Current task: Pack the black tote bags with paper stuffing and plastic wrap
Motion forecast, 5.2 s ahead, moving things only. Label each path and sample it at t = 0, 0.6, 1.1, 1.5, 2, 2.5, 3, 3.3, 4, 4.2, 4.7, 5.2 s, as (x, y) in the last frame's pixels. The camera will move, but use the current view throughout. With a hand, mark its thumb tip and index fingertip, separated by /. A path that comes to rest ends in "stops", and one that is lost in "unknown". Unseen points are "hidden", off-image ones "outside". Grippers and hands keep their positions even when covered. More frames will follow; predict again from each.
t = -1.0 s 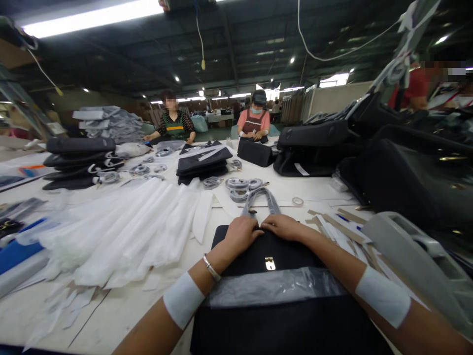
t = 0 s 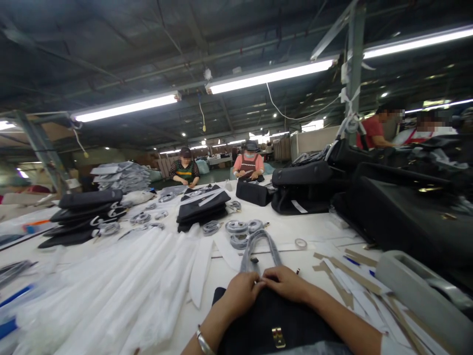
black tote bag with gold buckle: (281, 333) outside outside outside outside outside outside outside outside outside outside outside
left hand: (263, 283)/(260, 287) (268, 297)/(265, 288) (271, 298)/(268, 294) (265, 296)/(267, 294) outside/(280, 346) outside outside outside outside outside outside outside/(279, 328)
right hand: (262, 281)/(266, 290) (265, 271)/(256, 258) (254, 239)/(253, 245) (267, 276)/(268, 280) (284, 311)/(278, 313) (290, 344)/(281, 343) (289, 345)/(288, 352) (289, 350)/(282, 353) outside outside outside outside/(287, 315)

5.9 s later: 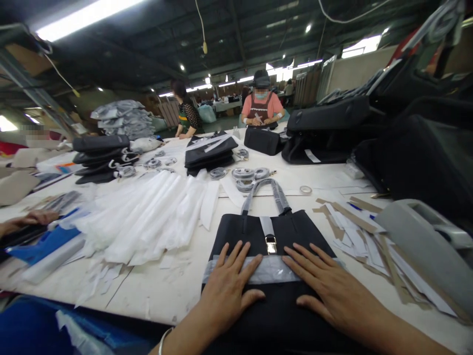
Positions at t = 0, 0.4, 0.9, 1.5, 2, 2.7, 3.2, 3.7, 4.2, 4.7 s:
black tote bag with gold buckle: (277, 274) (271, 269) (276, 255) (280, 234) (272, 245) (267, 259) (273, 256) (272, 257) (274, 259) (272, 255)
coiled plastic-wrapped strap: (262, 173) (262, 173) (262, 173) (259, 174) (279, 167) (262, 176) (269, 177) (274, 177) (277, 179) (269, 180)
left hand: (263, 295)/(263, 256) (253, 218)/(253, 206) (260, 188)/(258, 185) (258, 188)/(261, 188) (259, 165)/(259, 175) (262, 163)/(263, 161) (267, 174)/(271, 168) (267, 178)/(273, 166) (268, 184)/(277, 175) (270, 178)/(269, 182)
right hand: (298, 298)/(282, 261) (286, 274)/(272, 247) (273, 190)/(269, 183) (257, 178)/(258, 177) (277, 170)/(277, 171) (262, 176)/(265, 174) (279, 171)/(276, 173) (275, 174)/(275, 177) (282, 173)/(277, 177) (273, 177)/(270, 182)

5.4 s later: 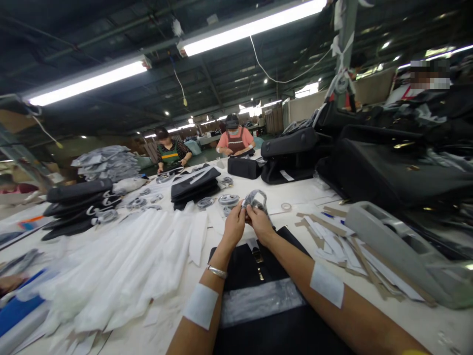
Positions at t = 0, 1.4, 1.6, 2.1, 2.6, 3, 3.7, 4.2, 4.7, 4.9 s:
black tote bag with gold buckle: (268, 296) (278, 297) (277, 300) (276, 299) (278, 294) (278, 296) (267, 293) (270, 295) (270, 298) (268, 299)
coiled plastic-wrapped strap: (249, 205) (241, 211) (241, 211) (241, 212) (240, 212) (242, 211) (242, 212) (247, 214) (246, 218) (243, 216)
brown and white paper strip: hidden hidden (306, 217) (312, 213) (279, 208) (260, 218) (251, 219) (246, 212) (246, 214) (241, 212)
left hand: (244, 210)/(245, 200) (236, 212)/(237, 202) (237, 211)/(238, 202) (237, 212)/(239, 202) (234, 211)/(236, 202) (234, 210)/(236, 202) (239, 213)/(240, 204) (248, 215)/(241, 202) (248, 214)/(247, 210) (242, 212)/(243, 209)
right hand: (246, 205)/(245, 213) (248, 216)/(251, 215) (297, 219)/(301, 220) (321, 214)/(321, 216) (283, 208)/(283, 211) (267, 219)/(269, 224) (245, 209)/(245, 209) (249, 208)/(251, 211) stops

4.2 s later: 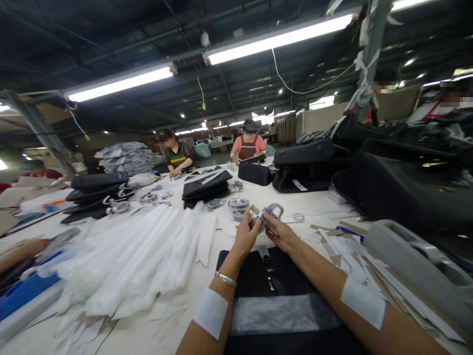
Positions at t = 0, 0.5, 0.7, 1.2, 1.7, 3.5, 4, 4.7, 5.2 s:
piece of clear tape: hidden hidden hidden hidden hidden hidden outside outside (434, 287)
left hand: (260, 220)/(254, 206) (261, 219)/(259, 214) (256, 216)/(255, 213) (257, 220)/(258, 216) (256, 219)/(258, 217) (261, 219)/(259, 217) stops

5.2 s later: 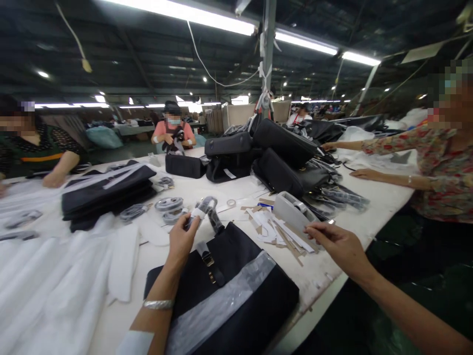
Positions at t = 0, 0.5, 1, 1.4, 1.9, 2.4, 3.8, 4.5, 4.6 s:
black tote bag with gold buckle: (222, 294) (216, 292) (209, 280) (210, 272) (213, 284) (212, 280) (210, 262) (217, 291) (218, 293)
coiled plastic-wrapped strap: (197, 213) (185, 217) (185, 220) (191, 219) (195, 218) (196, 216) stops
piece of clear tape: (305, 230) (196, 217) (197, 217) (200, 217) (201, 218) hidden hidden hidden hidden
right hand: (308, 231)/(306, 228) (198, 214)/(200, 218) (199, 215)/(201, 220) (203, 219)/(204, 221) (203, 220)/(206, 219) (205, 221)/(205, 219) (207, 218)/(204, 216) (208, 216)/(204, 212) (208, 213)/(205, 211)

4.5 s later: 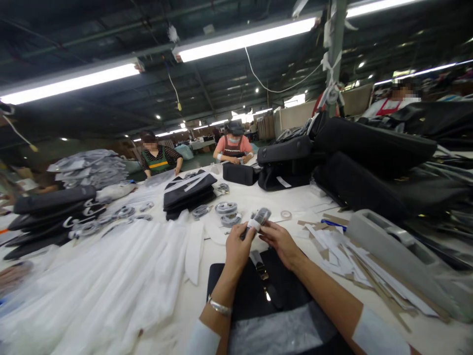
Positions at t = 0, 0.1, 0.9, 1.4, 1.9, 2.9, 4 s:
black tote bag with gold buckle: (272, 311) (273, 312) (273, 330) (278, 332) (273, 330) (276, 321) (274, 321)
left hand: (253, 228)/(253, 222) (255, 229)/(254, 224) (233, 197)/(232, 184) (262, 256)/(263, 254) (236, 236)/(234, 229) (209, 236)/(211, 234) (182, 273)/(192, 259)
right hand: (261, 226)/(257, 221) (262, 223)/(258, 221) (282, 212)/(277, 211) (264, 228)/(260, 229) (259, 247)/(261, 254) (260, 248)/(255, 249) (258, 246)/(252, 245)

